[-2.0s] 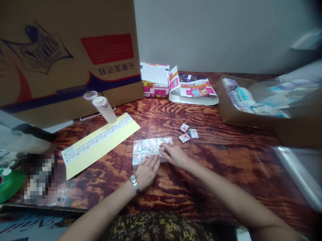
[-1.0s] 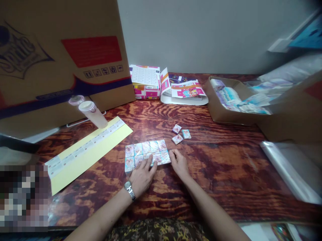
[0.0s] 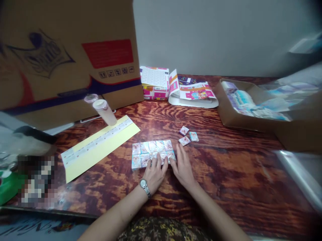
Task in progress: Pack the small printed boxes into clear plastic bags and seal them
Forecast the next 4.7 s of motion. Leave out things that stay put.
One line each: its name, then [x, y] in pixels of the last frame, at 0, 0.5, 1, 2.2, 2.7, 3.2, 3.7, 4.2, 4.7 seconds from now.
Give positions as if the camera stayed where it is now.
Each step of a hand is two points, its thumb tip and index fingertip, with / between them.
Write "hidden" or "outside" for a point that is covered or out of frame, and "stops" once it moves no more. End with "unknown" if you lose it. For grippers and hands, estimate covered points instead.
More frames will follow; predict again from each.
clear plastic bag of small printed boxes: [153, 153] [155, 152] [155, 152] [155, 152] [158, 152] [160, 153] [155, 146] stops
left hand: [162, 167]/[167, 157] [138, 178]/[131, 171] [130, 161]/[132, 163] [128, 166]/[124, 156] [141, 167]/[139, 155] [109, 172]/[111, 161] [84, 165]/[75, 159] stops
right hand: [170, 158]/[171, 146] [153, 157]/[150, 156] [152, 159]/[149, 157] [152, 159]/[149, 157] [154, 161]/[147, 154] [146, 158]/[140, 155] [69, 152]/[68, 147] [73, 151]/[73, 147] [72, 152]/[68, 151]

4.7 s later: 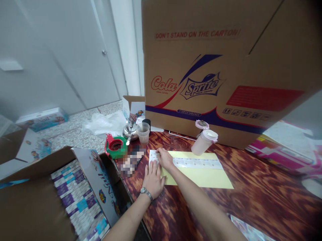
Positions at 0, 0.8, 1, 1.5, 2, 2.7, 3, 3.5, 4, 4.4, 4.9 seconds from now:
clear plastic bag of small printed boxes: [251, 231] [251, 231] [251, 231] [251, 231] [251, 231] outside outside outside outside outside outside
small white sticker label: [153, 155] [154, 155] [154, 155] [150, 146] outside outside outside outside outside outside outside
right hand: [159, 155]/[157, 152] [159, 151]/[158, 151] [159, 151]/[158, 149] [153, 144]/[153, 143] outside outside outside outside outside outside outside

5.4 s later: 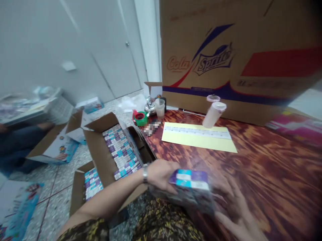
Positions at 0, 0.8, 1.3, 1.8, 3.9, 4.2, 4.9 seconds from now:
clear plastic bag of small printed boxes: [184, 189] [126, 171] [130, 164] [138, 168] hidden hidden hidden
left hand: [180, 196]/[182, 173] [129, 163]/[127, 156] [136, 163]/[134, 159] [167, 154]/[164, 154] unknown
right hand: [220, 206]/[229, 179] [198, 198]/[203, 180] [208, 212]/[206, 192] [226, 233]/[227, 215] unknown

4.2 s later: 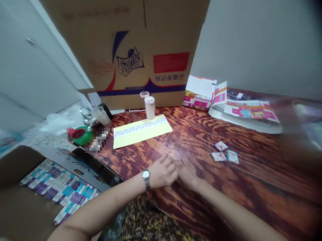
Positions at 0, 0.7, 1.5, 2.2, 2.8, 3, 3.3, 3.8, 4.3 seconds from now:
yellow backing sheet with white labels: [142, 131] [140, 131] [146, 143] [146, 141] [151, 136] [153, 137] [151, 138] [146, 142] [152, 143]
left hand: [175, 174]/[178, 169] [143, 148]/[142, 138] [140, 147]/[142, 141] [138, 146]/[138, 141] [117, 142]/[113, 140] [118, 143]/[114, 142] [121, 146]/[117, 143] [110, 150]/[105, 143] [117, 154]/[114, 151]
right hand: [168, 168]/[163, 159] [145, 108]/[153, 99] [173, 129]/[173, 128] [168, 125]/[168, 121] [174, 119]/[173, 116] [177, 119]/[176, 115] [179, 118]/[178, 114] [178, 123]/[176, 119] [176, 123]/[176, 117]

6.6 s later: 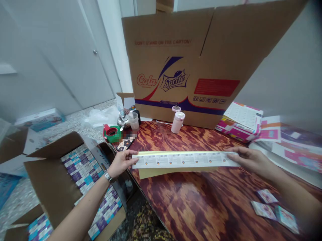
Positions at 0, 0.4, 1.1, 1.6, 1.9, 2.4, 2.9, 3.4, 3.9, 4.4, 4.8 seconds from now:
yellow backing sheet with white labels: [182, 163] [180, 163] [168, 180] [166, 180] [168, 182] [166, 180] [165, 180] [167, 181] [165, 180] [169, 178] [170, 178]
left hand: [139, 159]/[138, 154] [137, 157]/[136, 159] [143, 155]/[138, 159] [171, 156]/[170, 149] [178, 159]/[173, 162] [175, 158]/[171, 158] [175, 158]/[170, 160] [168, 159]/[165, 160] [171, 154]/[170, 151] [169, 175]/[170, 160] [154, 174]/[158, 159]
right hand: [228, 156]/[225, 153] [228, 154]/[228, 155] [202, 156]/[205, 158] [197, 156]/[196, 153] [198, 157]/[197, 155] [188, 159]/[184, 155] [178, 157]/[179, 159] [179, 157]/[181, 160] [170, 169]/[168, 159] stops

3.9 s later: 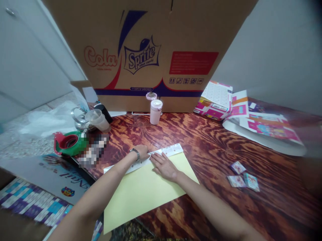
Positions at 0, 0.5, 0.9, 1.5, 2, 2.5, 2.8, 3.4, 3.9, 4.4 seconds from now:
yellow backing sheet with white labels: [149, 184] [153, 181] [153, 180] [154, 179] [155, 179] [152, 180] [151, 182] [148, 183] [149, 181] [150, 179]
left hand: [151, 152]/[150, 148] [152, 177]/[151, 160] [135, 182]/[138, 163] [121, 186]/[121, 169] stops
right hand: [153, 169]/[149, 159] [154, 168]/[150, 159] [155, 168]/[150, 159] [153, 166]/[149, 158] [120, 166]/[117, 162] [128, 181]/[123, 164] unknown

